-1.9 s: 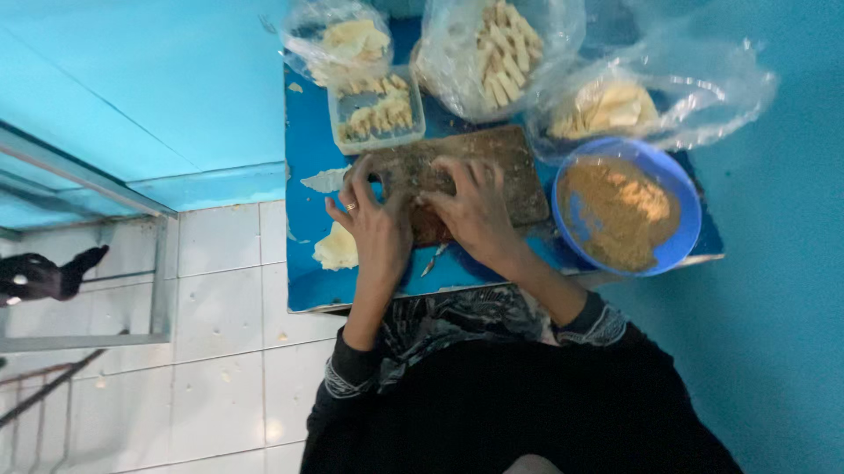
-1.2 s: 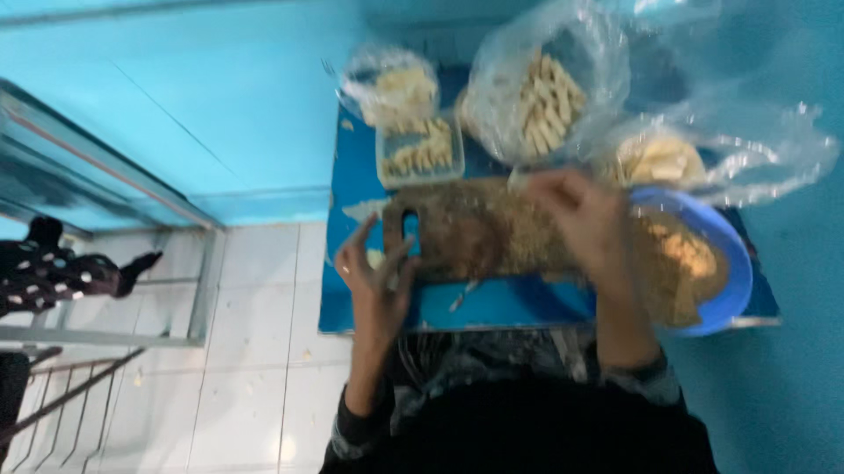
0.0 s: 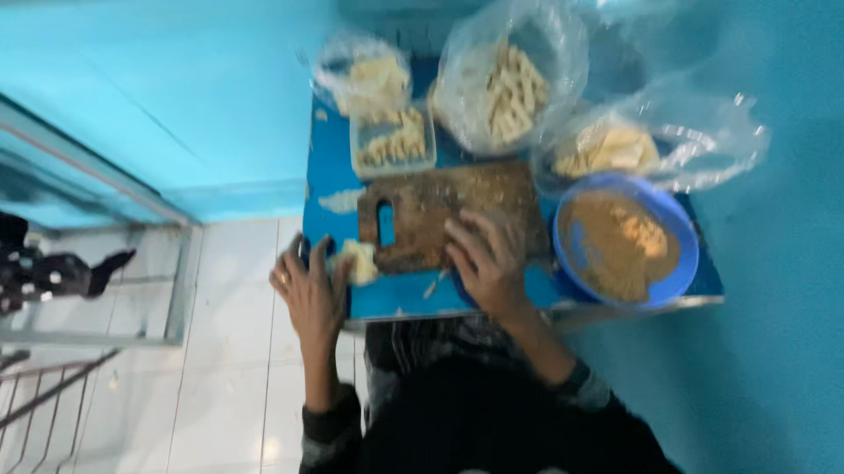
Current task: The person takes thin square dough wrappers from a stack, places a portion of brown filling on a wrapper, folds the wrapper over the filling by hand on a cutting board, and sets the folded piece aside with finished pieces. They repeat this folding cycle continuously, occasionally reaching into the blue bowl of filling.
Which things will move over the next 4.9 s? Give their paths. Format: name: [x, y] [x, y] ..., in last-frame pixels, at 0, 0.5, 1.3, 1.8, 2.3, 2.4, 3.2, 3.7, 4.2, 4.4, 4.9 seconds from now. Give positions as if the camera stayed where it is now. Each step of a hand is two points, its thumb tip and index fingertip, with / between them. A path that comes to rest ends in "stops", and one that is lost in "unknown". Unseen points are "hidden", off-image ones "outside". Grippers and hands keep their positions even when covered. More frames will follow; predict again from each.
thin dough wrapper: hidden hidden hidden hidden hidden hidden hidden hidden [390, 249] [398, 235] [427, 227]
left hand: [350, 260]/[328, 241] [351, 259]/[329, 241] [353, 264]/[343, 254] [344, 264]/[334, 252] [349, 262]/[335, 255] [351, 244]/[336, 225] [347, 264]/[337, 260] [344, 261]/[339, 258] [372, 243]/[363, 237] [383, 237]/[377, 228] [419, 230]/[416, 212]
right hand: [452, 246]/[452, 223] [455, 248]/[456, 226] [454, 249]/[454, 230] [453, 249]/[454, 231] [460, 247]/[458, 233] [455, 242]/[454, 231] [456, 248]/[455, 236] [456, 250]/[456, 239] [380, 278]/[381, 217] [406, 248]/[406, 206] [437, 259]/[441, 235]

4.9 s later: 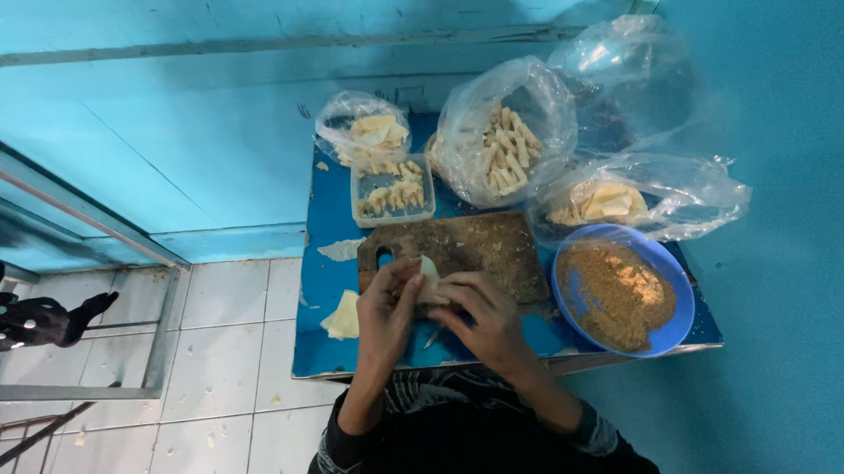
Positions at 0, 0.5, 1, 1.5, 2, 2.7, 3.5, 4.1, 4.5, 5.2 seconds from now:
thin dough wrapper: [429, 276] [439, 277] [482, 257] [421, 270] [421, 270] [418, 275] [426, 275] stops
thin dough wrapper: hidden hidden [373, 289] [406, 296] [424, 288] [428, 290] stops
left hand: [420, 278]/[417, 261] [441, 296]/[427, 285] [369, 293]/[340, 273] [392, 299]/[387, 284] [426, 301]/[404, 265] [411, 303]/[412, 286] [418, 313]/[424, 291] [416, 315]/[421, 290] [403, 315]/[416, 287] [408, 308]/[395, 300]
right hand: [439, 308]/[443, 284] [454, 289]/[451, 285] [486, 263]/[484, 261] [429, 298]/[425, 259] [433, 291]/[420, 248] [431, 271]/[418, 227] [415, 223]/[413, 209] [462, 269]/[435, 241] [588, 301]/[565, 249] [574, 304]/[575, 274]

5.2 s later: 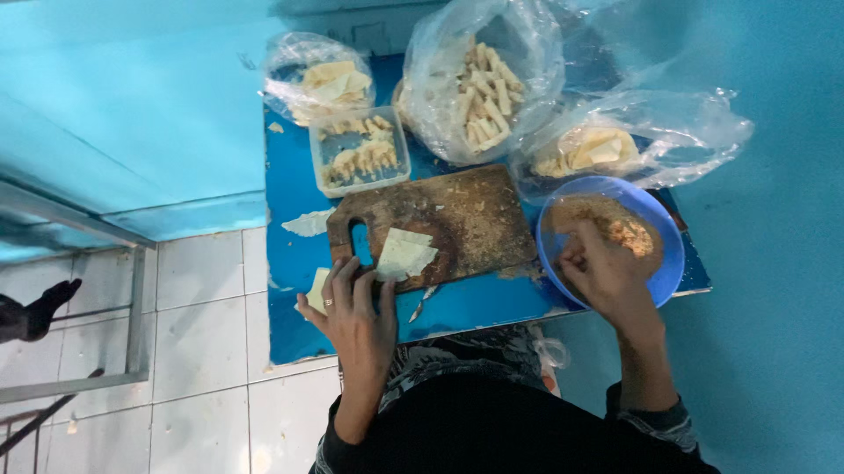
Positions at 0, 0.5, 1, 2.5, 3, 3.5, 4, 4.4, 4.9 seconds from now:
left hand: [390, 282]/[375, 275] [389, 277]/[382, 276] [383, 286]/[391, 270] [398, 267]/[389, 269] [387, 276]/[388, 274] [391, 261]/[381, 258] [396, 265]/[389, 261] stops
right hand: [563, 261]/[564, 230] [423, 270]/[405, 251] [609, 292]/[619, 276] [425, 264]/[426, 253] [424, 284]/[408, 261] [405, 256]/[408, 249] [408, 255]/[407, 249] [410, 259]/[412, 255] [408, 256]/[412, 247]

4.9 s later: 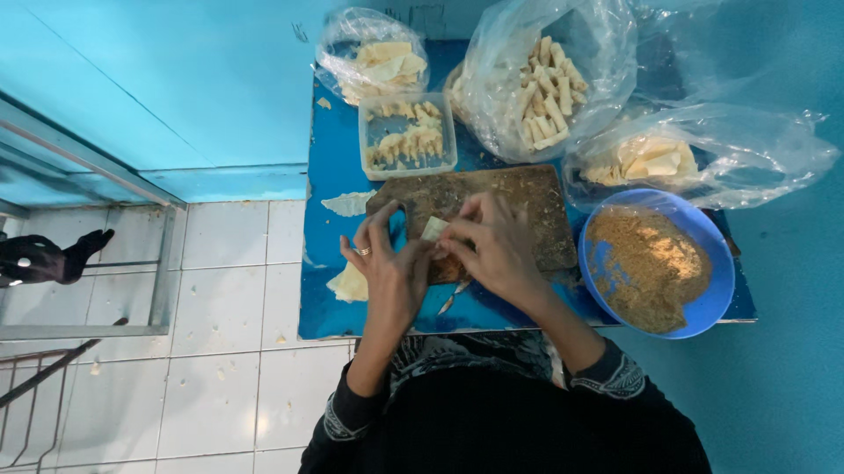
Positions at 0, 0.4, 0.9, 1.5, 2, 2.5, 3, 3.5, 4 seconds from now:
left hand: [427, 257]/[427, 251] [423, 247]/[406, 229] [424, 249]/[415, 248] [440, 227]/[434, 217] [430, 261]/[429, 256] [409, 275]/[418, 243] [417, 270]/[416, 252] [431, 263]/[424, 256] [422, 282]/[424, 262]
right hand: [443, 247]/[448, 238] [435, 225]/[445, 220] [437, 227]/[445, 214] [586, 150]/[602, 100] [638, 271]/[642, 239] [600, 250]/[614, 230] [467, 261]/[462, 243] [454, 260]/[462, 247] [453, 276]/[445, 256]

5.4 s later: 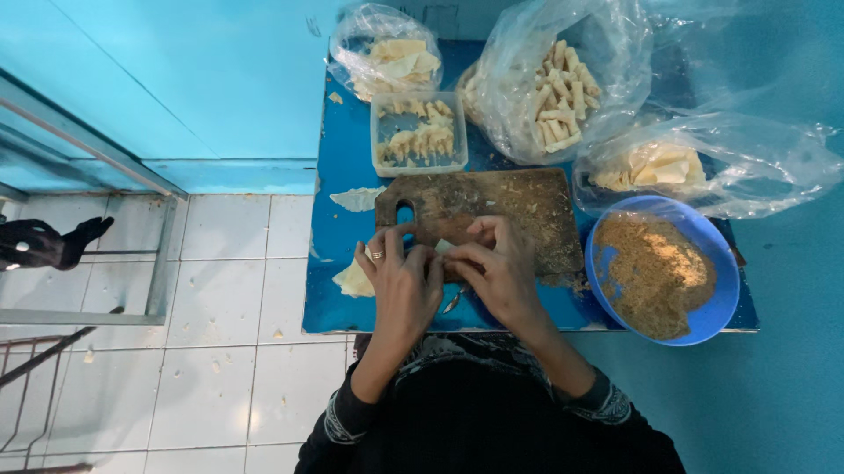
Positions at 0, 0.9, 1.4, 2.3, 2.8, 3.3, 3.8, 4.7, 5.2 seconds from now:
stack of square dough wrappers: [353, 276] [353, 276] [353, 276] [353, 276] [353, 276] [353, 276] [353, 276] [378, 276] [407, 270]
thin dough wrapper: [444, 249] [438, 233] [427, 254] [446, 268] [413, 259] [414, 264] [415, 266] hidden hidden
left hand: [435, 258]/[429, 262] [376, 256]/[365, 250] [385, 273]/[367, 249] [436, 278]/[434, 263] [399, 272]/[400, 259] [401, 276]/[402, 264] [409, 271]/[408, 263] [365, 270]/[354, 266] [391, 277]/[377, 260]
right hand: [448, 264]/[451, 254] [436, 210]/[456, 205] [433, 257]/[440, 251] [448, 280]/[443, 251] [460, 181]/[443, 154] [426, 241]/[417, 220] [428, 280]/[420, 265] [525, 186]/[518, 157] [406, 282]/[407, 246]

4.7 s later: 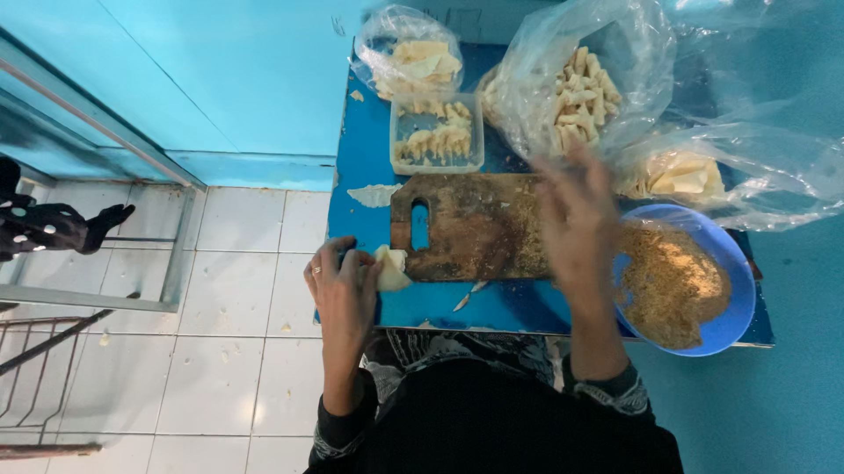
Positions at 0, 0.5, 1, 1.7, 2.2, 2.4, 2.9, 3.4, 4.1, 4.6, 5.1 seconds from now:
stack of square dough wrappers: [390, 269] [419, 263] [439, 273] [409, 264] [423, 264] [413, 265] [417, 276] [419, 279] [411, 270] [365, 281] [365, 281]
thin dough wrapper: hidden hidden hidden hidden hidden hidden hidden hidden [490, 238] [448, 245] [465, 250]
left hand: [377, 264]/[366, 260] [402, 272]/[389, 254] [423, 273]/[418, 261] [390, 262]/[386, 244] [409, 270]/[396, 241] [396, 270]/[386, 245] [400, 274]/[394, 249] [413, 270]/[408, 244] [391, 269]/[386, 255] [423, 274]/[430, 250] [468, 273]/[455, 252]
right hand: [541, 189]/[536, 159] [417, 277]/[420, 242] [438, 281]/[444, 245] [460, 251]/[467, 232] [473, 251]/[470, 221] [469, 249]/[463, 220] [470, 239]/[456, 216] [433, 299]/[428, 283] [494, 241]/[490, 230] [452, 268]/[443, 235] [441, 178]/[445, 140]

